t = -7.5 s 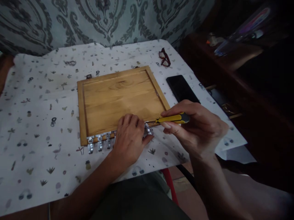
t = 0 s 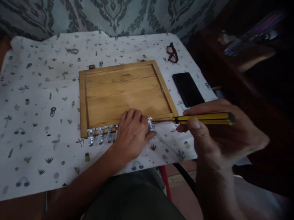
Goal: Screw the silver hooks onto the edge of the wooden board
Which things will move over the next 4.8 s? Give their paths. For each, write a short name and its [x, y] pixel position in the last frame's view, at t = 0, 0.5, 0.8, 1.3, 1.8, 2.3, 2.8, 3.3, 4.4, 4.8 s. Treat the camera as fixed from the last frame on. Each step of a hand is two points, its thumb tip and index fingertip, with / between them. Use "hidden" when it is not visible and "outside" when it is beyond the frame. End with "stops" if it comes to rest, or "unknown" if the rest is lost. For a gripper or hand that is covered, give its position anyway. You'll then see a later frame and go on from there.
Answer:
yellow and black screwdriver: [180, 120] [182, 121] [193, 122] [218, 136] [207, 135] [189, 121] [191, 121] [190, 122] [174, 117] [174, 119]
left hand: [152, 131]/[145, 124] [152, 131]/[145, 123] [152, 131]/[145, 124] [141, 123]/[134, 121] [142, 141]/[138, 134] [146, 137]/[140, 126] [156, 133]/[146, 120] [153, 131]/[145, 122] stops

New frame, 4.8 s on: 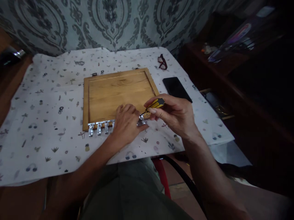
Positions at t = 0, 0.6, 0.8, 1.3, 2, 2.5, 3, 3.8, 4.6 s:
yellow and black screwdriver: [153, 106] [155, 105] [165, 104] [171, 109] [170, 109] [156, 104] [156, 105] [187, 114] [185, 115]
left hand: [147, 125]/[140, 117] [146, 124]/[140, 117] [147, 125]/[139, 119] [147, 126]/[138, 118] [135, 128]/[127, 120] [126, 130]/[121, 118] [100, 132]/[98, 126] [95, 134]/[98, 130] [87, 130]/[91, 128]
right hand: [146, 109]/[146, 107] [143, 103]/[158, 111] [157, 100]/[163, 108] [164, 104]/[168, 109] [166, 102]/[169, 109] [151, 101]/[156, 103] [154, 100]/[157, 103] [201, 108]/[193, 115] [194, 111]/[192, 115]

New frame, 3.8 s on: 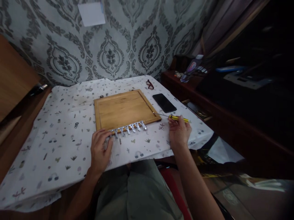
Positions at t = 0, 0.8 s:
left hand: [110, 137]/[112, 134] [104, 135]/[107, 133]

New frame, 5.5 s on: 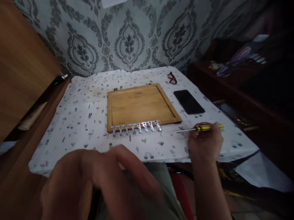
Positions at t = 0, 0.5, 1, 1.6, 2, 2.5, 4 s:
yellow and black screwdriver: [201, 128] [201, 129] [204, 132] [197, 161] [192, 155] [184, 134] [177, 126]
silver hook: hidden hidden outside [167, 152] [169, 139] [167, 128] [165, 123]
right hand: [214, 121]/[205, 126] [215, 124]/[206, 127] [220, 123]/[210, 129] [172, 154]/[172, 153] [172, 146]/[174, 151] [168, 130]/[171, 134] [164, 125]/[168, 131]

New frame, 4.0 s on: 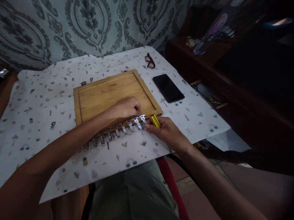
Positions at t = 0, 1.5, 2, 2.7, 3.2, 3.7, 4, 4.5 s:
yellow and black screwdriver: [157, 122] [156, 122] [156, 122] [156, 122] [156, 122] [157, 122] [158, 124] [155, 130]
left hand: [137, 115]/[138, 117] [136, 113]/[139, 117] [131, 115]/[137, 121] [132, 116]/[136, 123] [125, 118]/[139, 126] unknown

